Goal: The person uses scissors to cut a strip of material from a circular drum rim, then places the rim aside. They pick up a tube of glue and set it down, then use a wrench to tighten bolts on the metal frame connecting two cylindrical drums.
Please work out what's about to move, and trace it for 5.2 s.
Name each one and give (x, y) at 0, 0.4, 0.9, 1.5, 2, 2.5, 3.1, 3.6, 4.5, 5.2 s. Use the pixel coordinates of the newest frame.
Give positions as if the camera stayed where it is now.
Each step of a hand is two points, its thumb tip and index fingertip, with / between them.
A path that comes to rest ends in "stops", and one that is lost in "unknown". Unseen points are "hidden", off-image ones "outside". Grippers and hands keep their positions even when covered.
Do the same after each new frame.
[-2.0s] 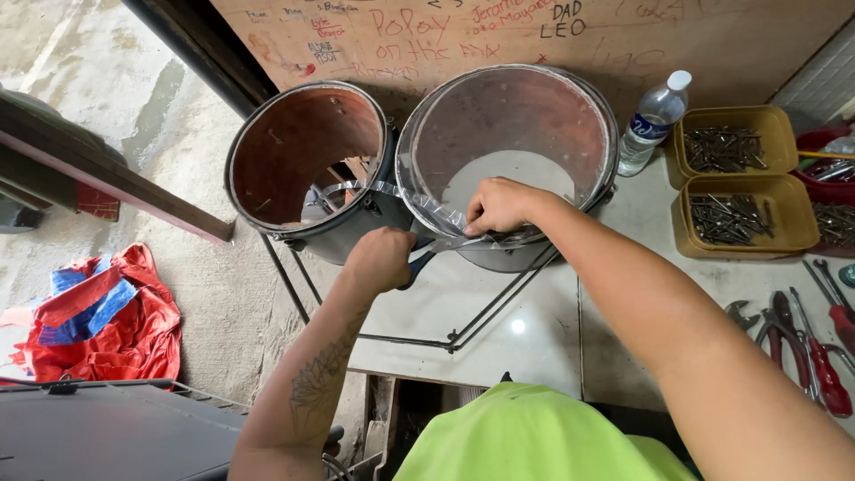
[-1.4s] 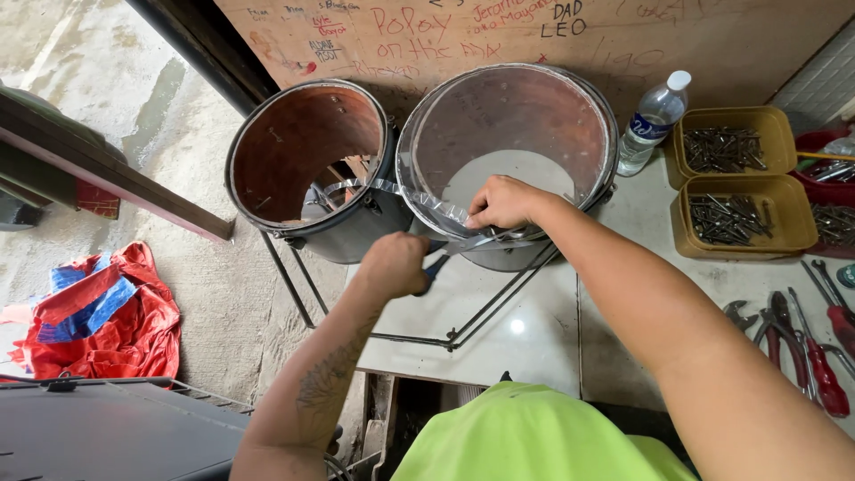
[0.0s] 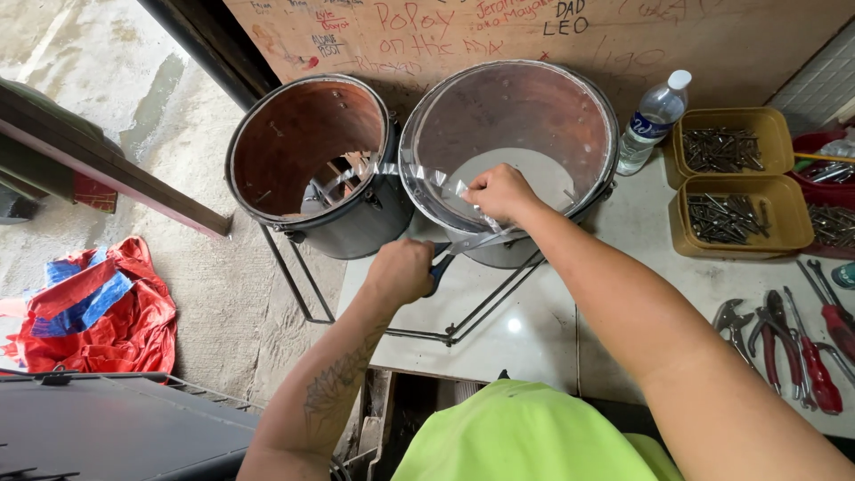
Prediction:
blue-handled scissors: (457, 247) (433, 238) (446, 240) (459, 247) (432, 241) (447, 249) (453, 250) (435, 239) (454, 243) (468, 247)
clear plastic strip: (407, 171) (426, 212) (392, 196) (402, 189) (388, 183) (386, 201) (388, 195) (392, 203) (399, 193) (401, 179)
left hand: (424, 275)/(421, 267) (390, 258)/(396, 250) (403, 261)/(407, 258) (423, 277)/(423, 267) (385, 259)/(390, 254) (402, 272)/(404, 267) (408, 270)/(412, 266) (389, 253)/(394, 248) (413, 266)/(415, 257) (429, 276)/(429, 267)
right hand: (463, 197)/(465, 200) (463, 238)/(465, 231) (464, 222)/(472, 225) (468, 208)/(477, 213) (459, 239)/(457, 235) (462, 228)/(462, 225) (462, 216)/(465, 214) (462, 233)/(465, 230) (466, 224)/(471, 223) (470, 203)/(475, 205)

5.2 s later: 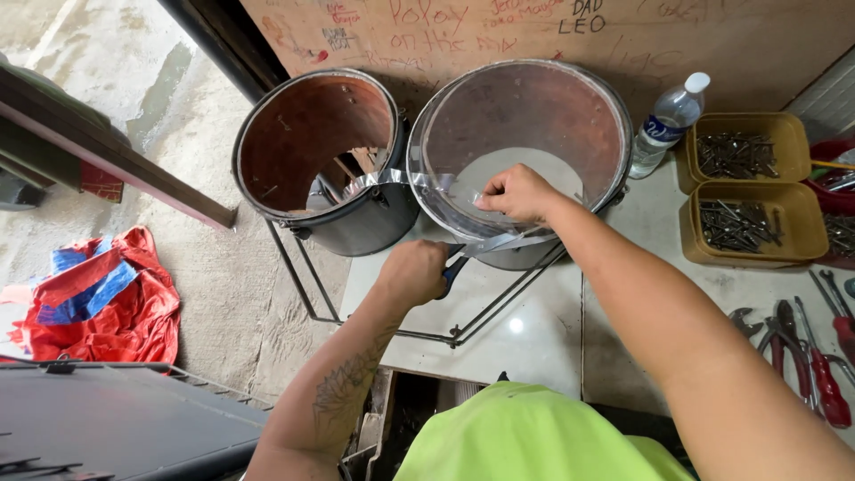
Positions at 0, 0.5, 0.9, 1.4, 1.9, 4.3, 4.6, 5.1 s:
blue-handled scissors: (476, 249) (449, 239) (462, 242) (468, 242) (476, 246) (482, 243) (582, 313) (686, 359)
clear plastic strip: (410, 178) (399, 195) (410, 187) (412, 185) (423, 182) hidden hidden hidden
left hand: (436, 276)/(436, 268) (402, 252)/(410, 249) (426, 251)/(429, 240) (434, 248)/(435, 239) (435, 254)/(437, 252) (495, 305)/(485, 275) (572, 363)/(554, 348) (629, 388)/(630, 378)
right hand: (479, 204)/(484, 206) (479, 238)/(480, 234) (477, 235)/(480, 231) (478, 235)/(481, 231) (477, 226)/(479, 222) unknown

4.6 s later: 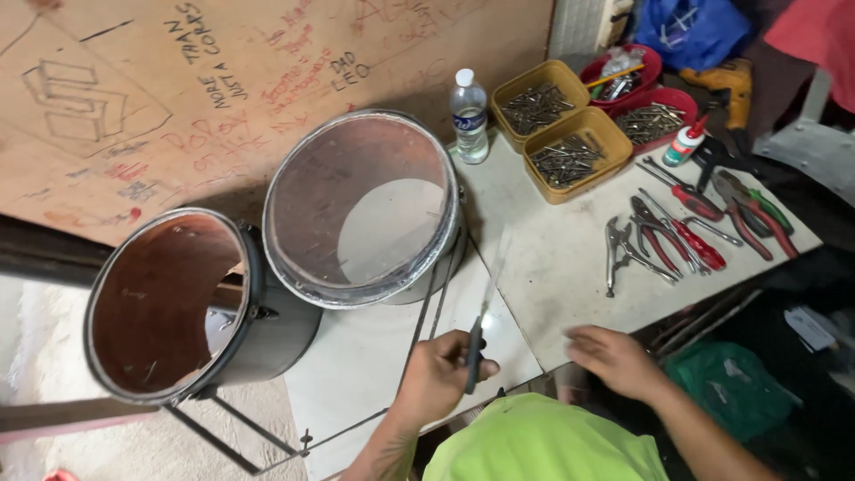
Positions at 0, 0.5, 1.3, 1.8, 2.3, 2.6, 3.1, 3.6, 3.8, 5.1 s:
blue-handled scissors: (481, 318) (587, 296) (588, 257) stops
clear plastic drumhead: (361, 208) (361, 208) (361, 208) (361, 208) (366, 203) (379, 227) (566, 148) (624, 196) (625, 207) (553, 119)
dark metal drum hoop: (363, 207) (363, 207) (363, 207) (363, 207) (363, 207) (363, 207) (363, 207) (350, 194) (351, 196) (433, 257)
left hand: (496, 367)/(476, 363) (559, 351)/(556, 341) (593, 313)/(577, 312) (493, 290)/(481, 283) (352, 297)/(354, 305) (388, 314)/(373, 308) (332, 292)/(341, 301) (311, 261)/(306, 276) (305, 259)/(303, 269) (474, 349)/(467, 359)
right hand: (573, 357)/(569, 335) (564, 312)/(552, 307) (608, 270)/(603, 254) (624, 276)/(616, 272) (518, 265)/(507, 259) (502, 227)/(478, 229) (680, 219)/(674, 210) (749, 242)/(734, 227) (747, 249)/(736, 235) (688, 222)/(669, 204)

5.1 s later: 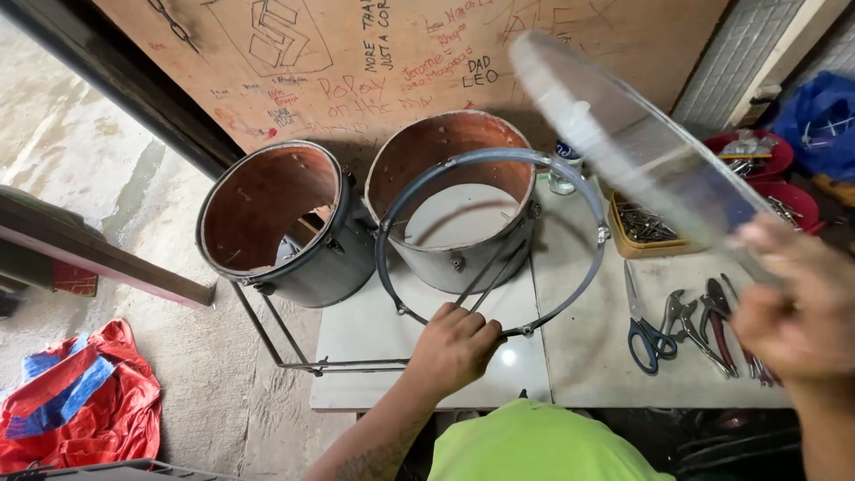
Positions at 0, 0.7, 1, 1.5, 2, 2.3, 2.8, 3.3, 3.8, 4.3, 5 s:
clear plastic drumhead: (648, 154) (483, 243) (482, 249) (484, 251) (483, 250) (483, 249) (485, 246) stops
left hand: (497, 331)/(488, 337) (493, 334)/(475, 353) (486, 338)/(480, 345) (497, 379)/(484, 338) (432, 342)/(403, 330) (412, 328)/(386, 308) (417, 328)/(393, 299) (417, 321)/(394, 299) (411, 314)/(400, 304) (410, 313)/(401, 305) (423, 316)/(398, 301)
right hand: (742, 273)/(729, 250) (512, 321)/(500, 313) (506, 346)/(494, 314) (562, 323)/(550, 303) (559, 323)/(547, 304) (551, 329)/(544, 306) (543, 333)/(535, 300) (547, 326)/(535, 301) (563, 311)/(548, 295) (560, 310)/(556, 300) (542, 326)/(538, 308)

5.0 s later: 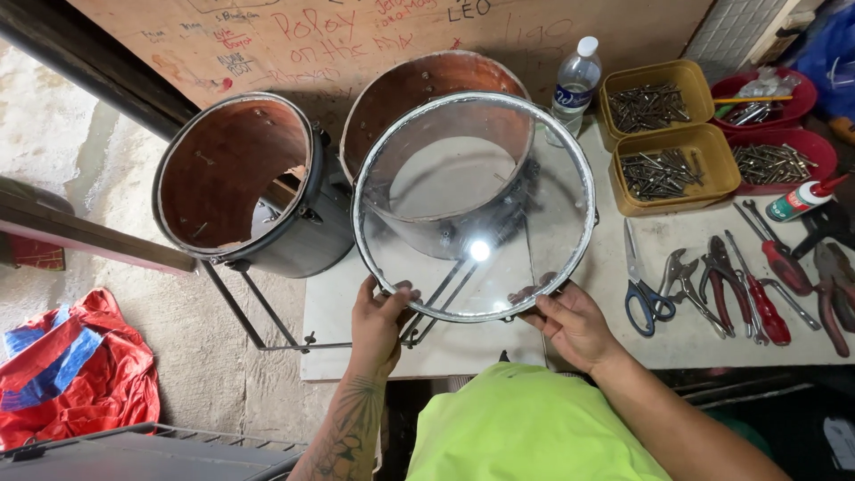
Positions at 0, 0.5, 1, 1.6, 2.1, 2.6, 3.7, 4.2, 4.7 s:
clear plastic drumhead: (473, 206) (472, 203) (472, 201) (493, 195) (546, 159) (619, 321) (572, 325) (568, 331) (581, 324)
dark metal drum hoop: (474, 208) (474, 205) (473, 204) (493, 197) (544, 164) (621, 287) (572, 300) (570, 310) (585, 300)
left hand: (411, 292)/(383, 274) (429, 305)/(373, 269) (426, 303)/(372, 272) (382, 252)/(374, 248) (400, 229)/(383, 214) (520, 285)/(520, 214) (546, 313)/(530, 286) (545, 320)/(530, 293) (532, 311)/(517, 279)
right hand: (539, 298)/(535, 278) (526, 295)/(535, 285) (528, 292)/(535, 282) (582, 255)/(584, 229) (679, 195)/(661, 157) (738, 309)/(692, 244) (599, 315)/(596, 286) (595, 327)/(599, 291) (648, 324)/(646, 289)

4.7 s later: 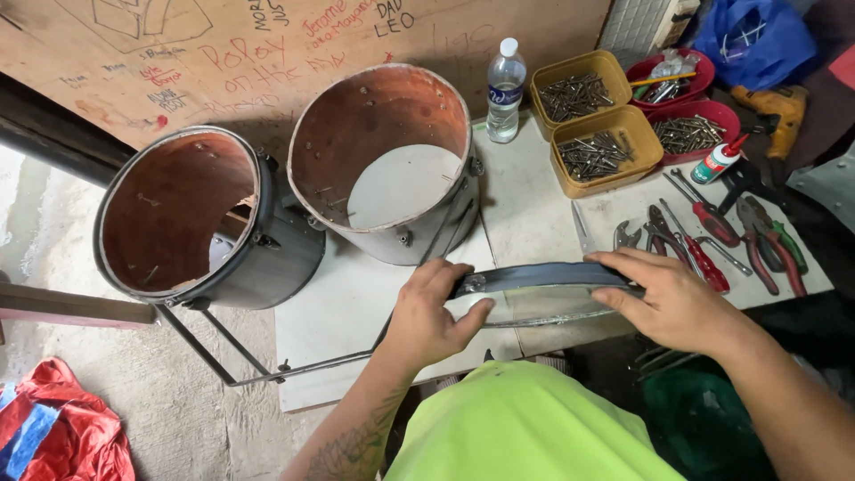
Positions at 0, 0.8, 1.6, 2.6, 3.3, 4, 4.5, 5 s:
clear plastic drumhead: (537, 303) (539, 306) (556, 313) (535, 295) (533, 293) (558, 288) (566, 320) (559, 321)
dark metal drum hoop: (537, 281) (540, 290) (554, 297) (537, 302) (537, 301) (557, 297) (566, 306) (555, 308)
left hand: (489, 299)/(471, 271) (507, 306)/(485, 282) (526, 316)/(512, 292) (526, 326)/(503, 297) (524, 321)/(501, 297) (514, 323)/(495, 292) (531, 322)/(521, 289) (551, 324)/(529, 293)
right hand: (596, 293)/(591, 261) (579, 305)/(577, 269) (584, 313)/(580, 276) (570, 318)/(574, 285) (566, 314)/(571, 281) (619, 316)/(604, 267) (602, 323)/(595, 282) (609, 329)/(603, 289)

